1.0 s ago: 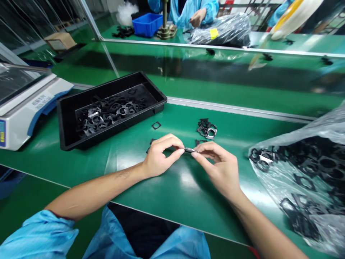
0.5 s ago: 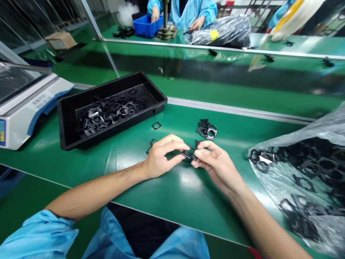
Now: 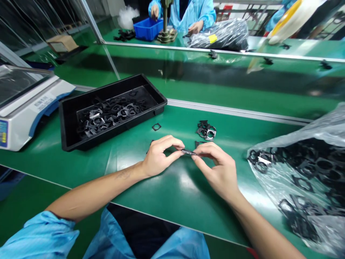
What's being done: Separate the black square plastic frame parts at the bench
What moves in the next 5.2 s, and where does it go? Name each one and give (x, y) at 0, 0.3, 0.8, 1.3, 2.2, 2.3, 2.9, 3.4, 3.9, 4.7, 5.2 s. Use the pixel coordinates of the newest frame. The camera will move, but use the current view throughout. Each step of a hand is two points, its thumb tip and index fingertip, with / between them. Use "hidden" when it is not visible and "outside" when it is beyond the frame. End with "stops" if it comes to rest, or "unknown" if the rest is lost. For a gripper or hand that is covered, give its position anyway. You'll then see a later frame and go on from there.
left hand: (185, 150)/(184, 150) (183, 151)/(183, 153) (189, 153)/(184, 150) (189, 162)/(185, 157) (187, 154)/(183, 152) (187, 156)/(185, 151) (187, 148)/(181, 145) (188, 152)/(184, 146) (189, 152)/(185, 148) (188, 154)/(187, 147) (187, 154)/(184, 151)
right hand: (194, 153)/(194, 156) (195, 155)/(193, 157) (187, 155)/(195, 155) (190, 155)/(198, 157) (189, 154)/(193, 153) (190, 151)/(192, 151) (186, 155)/(188, 152) (190, 153)/(190, 152) stops

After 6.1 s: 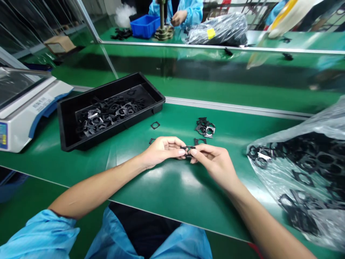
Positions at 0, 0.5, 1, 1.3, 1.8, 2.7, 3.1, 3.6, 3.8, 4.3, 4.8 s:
right hand: (188, 149)/(191, 157) (187, 151)/(190, 157) (189, 153)/(189, 156) (186, 156)/(189, 154) (188, 157)/(189, 155) (189, 152)/(190, 151) (190, 153)/(188, 151) (190, 152)/(186, 147) (190, 148)/(189, 143) (193, 146)/(192, 144) (189, 151)/(189, 149)

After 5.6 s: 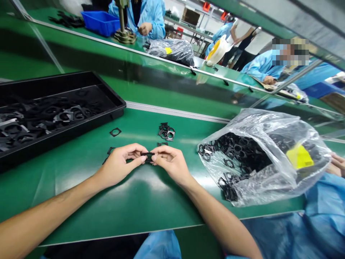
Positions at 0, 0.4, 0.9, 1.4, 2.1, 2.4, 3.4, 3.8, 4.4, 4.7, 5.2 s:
black square plastic frame assembly: (149, 158) (148, 153) (87, 99) hidden hidden hidden hidden hidden hidden hidden hidden
thin black square plastic frame: (115, 132) (115, 132) (115, 132) (115, 126) (115, 129) (126, 138) (143, 154) (141, 155) (142, 156) stops
black plastic frame with tab: (162, 145) (162, 145) (162, 143) (165, 144) (160, 151) (161, 150) (148, 155) (146, 156) (146, 157) stops
left hand: (147, 157)/(147, 155) (144, 152)/(146, 152) (83, 98)/(91, 97) (113, 128)/(118, 127) (112, 131)/(118, 130) (127, 138)/(131, 138) (142, 150)/(146, 151) (142, 149)/(145, 151) (142, 150)/(145, 152) (141, 152)/(145, 152) (141, 156)/(145, 157)
right hand: (149, 156)/(150, 155) (159, 145)/(157, 145) (166, 140)/(165, 137) (162, 147)/(164, 144) (159, 152)/(156, 149) (159, 151)/(155, 151) (144, 155)/(150, 156) (143, 157)/(149, 157) (143, 159)/(149, 158) stops

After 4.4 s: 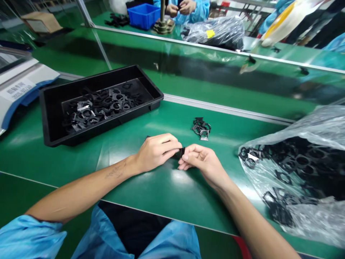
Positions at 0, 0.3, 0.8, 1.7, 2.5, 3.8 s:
thin black square plastic frame: (180, 153) (179, 153) (182, 155) (186, 155) (186, 155) (176, 151)
left hand: (178, 147)/(181, 148) (177, 148)/(180, 149) (178, 153)/(181, 154) (178, 153)/(173, 150) (176, 152)/(173, 152) (177, 149)/(175, 148)

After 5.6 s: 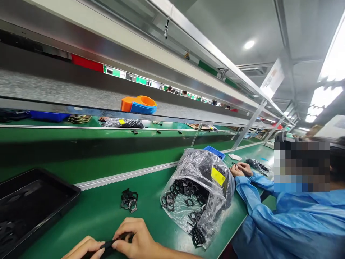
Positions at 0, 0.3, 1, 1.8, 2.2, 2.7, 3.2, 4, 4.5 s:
thin black square plastic frame: (108, 248) (103, 245) (102, 233) (98, 237) (101, 233) (101, 234) (101, 234) (102, 230) (102, 235)
black plastic frame with tab: (110, 248) (105, 246) (104, 234) (100, 237) (101, 233) (102, 235) (101, 233) (102, 231) (104, 235)
right hand: (105, 257)/(111, 242) (102, 255)/(105, 244) (102, 236)/(106, 229) (102, 235)/(102, 235) (99, 236)/(106, 230) (99, 234)/(109, 231) (100, 234)/(109, 230) (102, 229)/(109, 228) (103, 230)/(100, 232)

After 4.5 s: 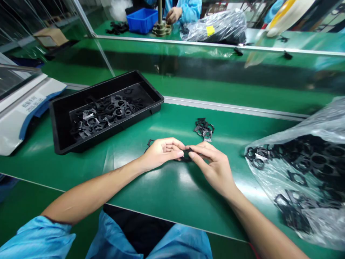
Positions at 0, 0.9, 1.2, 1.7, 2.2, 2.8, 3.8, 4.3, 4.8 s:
black plastic frame with tab: (188, 155) (182, 151) (185, 152) (185, 152) (186, 151) (186, 151) (184, 151) (185, 150) (186, 154)
right hand: (188, 151)/(184, 150) (184, 154)/(185, 154) (184, 153)/(185, 156) (184, 154)/(184, 155) (185, 154)/(185, 159) (184, 152)/(186, 160) (185, 153)/(185, 155) (186, 150)/(187, 157) (186, 153)/(188, 160)

